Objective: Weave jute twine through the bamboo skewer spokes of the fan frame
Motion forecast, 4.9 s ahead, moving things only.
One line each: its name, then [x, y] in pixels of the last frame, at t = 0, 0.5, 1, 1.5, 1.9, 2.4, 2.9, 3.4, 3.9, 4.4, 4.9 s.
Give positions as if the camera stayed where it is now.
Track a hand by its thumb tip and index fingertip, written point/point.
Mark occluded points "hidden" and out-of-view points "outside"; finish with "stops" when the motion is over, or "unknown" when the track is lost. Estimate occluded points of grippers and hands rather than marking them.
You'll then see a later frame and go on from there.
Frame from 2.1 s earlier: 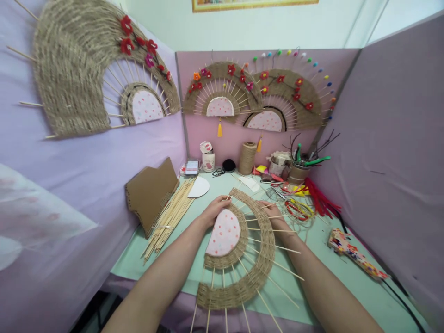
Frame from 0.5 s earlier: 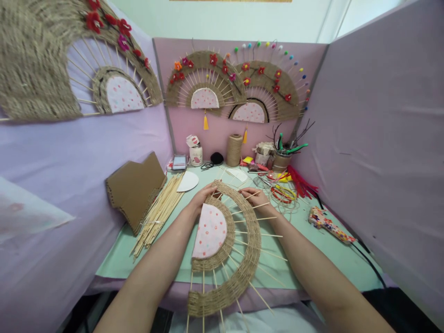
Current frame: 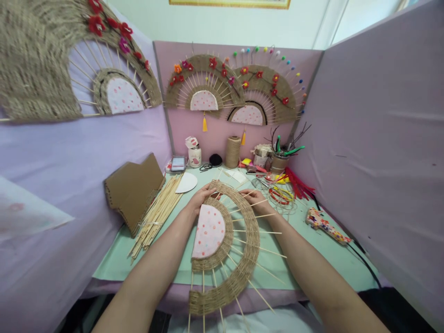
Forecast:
half-woven jute fan frame with bamboo spokes: [226, 243] [224, 240] [223, 240] [223, 240] [223, 238] [220, 231] [217, 229] [215, 224] [213, 220] [214, 218] [215, 213]
strand of jute twine: [243, 192] [250, 188] [252, 186] [253, 184] [253, 185] [246, 196] [246, 191] [249, 187] [247, 188] [243, 193] [250, 188]
left hand: [217, 189]/[219, 180] [213, 186]/[214, 178] [211, 186]/[215, 176] [213, 188]/[216, 177] [211, 186]/[213, 176] [203, 181]/[204, 172] [200, 180]/[200, 172] [196, 179]/[196, 173] [191, 177]/[191, 173] [190, 176]/[188, 172] [189, 175]/[184, 174]
right hand: [240, 195]/[238, 195] [250, 187]/[250, 190] [255, 184]/[251, 187] [257, 183]/[254, 184] [258, 182]/[254, 186] [257, 181]/[240, 195] [256, 182]/[244, 192] [255, 184]/[249, 187] [252, 184]/[245, 188] [249, 187]/[239, 194] [254, 182]/[249, 188]

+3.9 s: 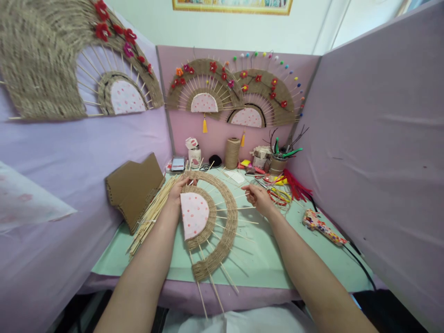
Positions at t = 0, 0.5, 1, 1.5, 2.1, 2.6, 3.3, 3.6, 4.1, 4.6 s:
half-woven jute fan frame with bamboo spokes: [211, 219] [212, 217] [213, 212] [214, 208] [214, 204] [219, 204] [225, 193] [224, 189] [218, 182] [215, 182]
strand of jute twine: [244, 189] [240, 193] [247, 188] [248, 183] [246, 187] [245, 192] [255, 186] [257, 182] [257, 180] hidden
left hand: [190, 177]/[190, 173] [189, 176]/[187, 172] [188, 175]/[183, 174] [185, 175]/[182, 172] [183, 175]/[180, 171] [194, 179]/[198, 180] [214, 195]/[218, 190] [211, 193]/[215, 188] [207, 188]/[211, 182] [205, 186]/[208, 181]
right hand: [249, 185]/[243, 188] [247, 187]/[237, 194] [251, 182]/[246, 189] [252, 184]/[248, 184] [251, 182]/[245, 188] [243, 192]/[245, 193] [254, 184]/[255, 187] [265, 175]/[255, 182] [262, 177]/[256, 180] unknown

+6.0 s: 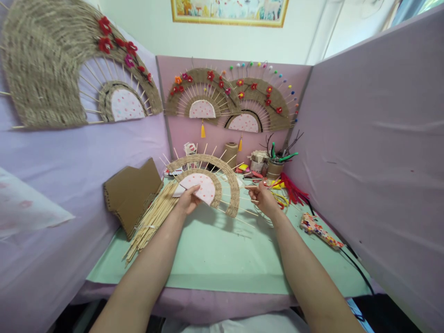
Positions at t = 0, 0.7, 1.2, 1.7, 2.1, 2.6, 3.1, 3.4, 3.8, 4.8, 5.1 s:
strand of jute twine: [250, 189] [258, 199] [252, 202] [249, 204] [246, 203] [254, 206] [243, 210] [242, 213] [248, 212] [255, 207] [254, 212]
right hand: [259, 180]/[246, 189] [260, 198]/[258, 199] [261, 202]/[249, 200] [263, 201]/[244, 203] [252, 206]/[245, 208] [256, 209]/[252, 208] [249, 216]/[242, 213] [247, 218]/[239, 216] [250, 212]/[246, 216] [259, 205]/[260, 210] [255, 207]/[255, 213]

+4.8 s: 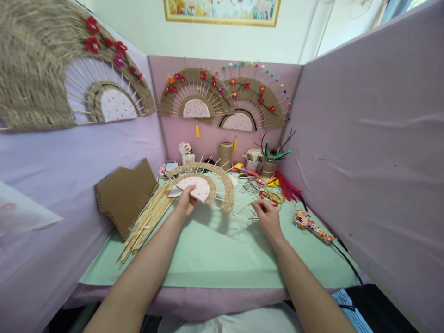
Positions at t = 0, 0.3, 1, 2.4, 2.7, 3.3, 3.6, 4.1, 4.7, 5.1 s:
half-woven jute fan frame with bamboo spokes: [205, 181] [210, 184] [219, 194] [222, 197] [224, 196] [213, 182] [207, 188] [215, 196] [213, 196] [211, 197]
left hand: [195, 186]/[195, 181] [199, 188]/[200, 183] [206, 192]/[209, 189] [210, 198]/[216, 196] [212, 198]/[215, 194] [202, 184]/[204, 179] [197, 189]/[197, 183] [203, 196]/[206, 191] [200, 196]/[204, 192] [198, 194]/[202, 191]
right hand: [253, 203]/[254, 208] [249, 205]/[249, 211] [250, 207]/[248, 203] [253, 205]/[251, 204] [253, 205]/[251, 205] [252, 205]/[251, 208] [247, 208]/[248, 212] [246, 208]/[247, 212] [245, 210]/[245, 213] [248, 208]/[248, 210]

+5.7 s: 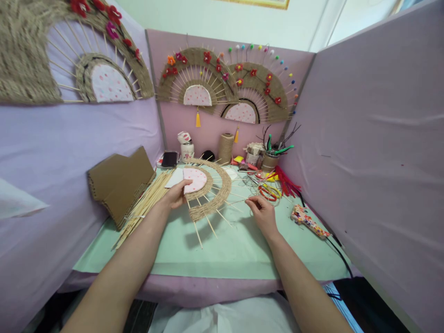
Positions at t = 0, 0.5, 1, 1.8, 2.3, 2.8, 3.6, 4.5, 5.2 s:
half-woven jute fan frame with bamboo spokes: [207, 186] [208, 190] [211, 193] [215, 196] [209, 197] [206, 198] [216, 201] [218, 208] [210, 211]
strand of jute twine: [245, 201] [247, 200] [247, 200] [248, 200] [246, 201] [249, 200] [250, 199] [260, 191] [258, 191]
left hand: [194, 182]/[199, 181] [193, 186]/[199, 183] [194, 189]/[202, 185] [200, 188]/[203, 181] [196, 187]/[198, 181] [191, 186]/[194, 179] [201, 188]/[205, 184] [207, 193]/[210, 190] [198, 195]/[201, 193]
right hand: [248, 200]/[248, 202] [250, 199]/[249, 201] [249, 199]/[249, 204] [248, 200]/[250, 205] [248, 201]/[249, 206] [251, 199]/[252, 201] [252, 198]/[251, 200] [267, 194]/[265, 192] [259, 189]/[258, 190]

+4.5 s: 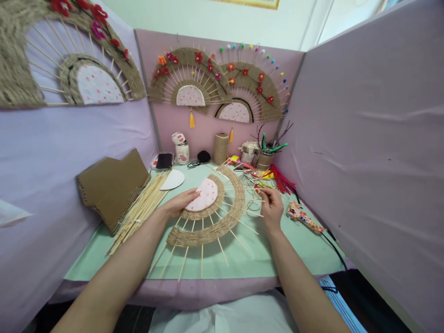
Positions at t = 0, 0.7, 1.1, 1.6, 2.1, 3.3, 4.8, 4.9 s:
half-woven jute fan frame with bamboo spokes: [214, 208] [207, 212] [208, 213] [207, 216] [208, 221] [213, 229] [214, 237] [213, 237]
strand of jute twine: [256, 190] [253, 190] [242, 185] [241, 190] [245, 193] [245, 190] [250, 185] [248, 186]
left hand: [203, 194]/[206, 191] [194, 197]/[197, 195] [192, 198]/[198, 195] [194, 201]/[199, 199] [196, 206]/[201, 204] [199, 212]/[206, 207] [202, 219]/[210, 213] [201, 219]/[210, 213]
right hand: [263, 192]/[261, 191] [255, 188]/[254, 189] [240, 184]/[241, 186] [238, 191]/[243, 194] [243, 192]/[251, 196] [247, 189]/[245, 186] [251, 184]/[253, 181] [248, 187]/[249, 183]

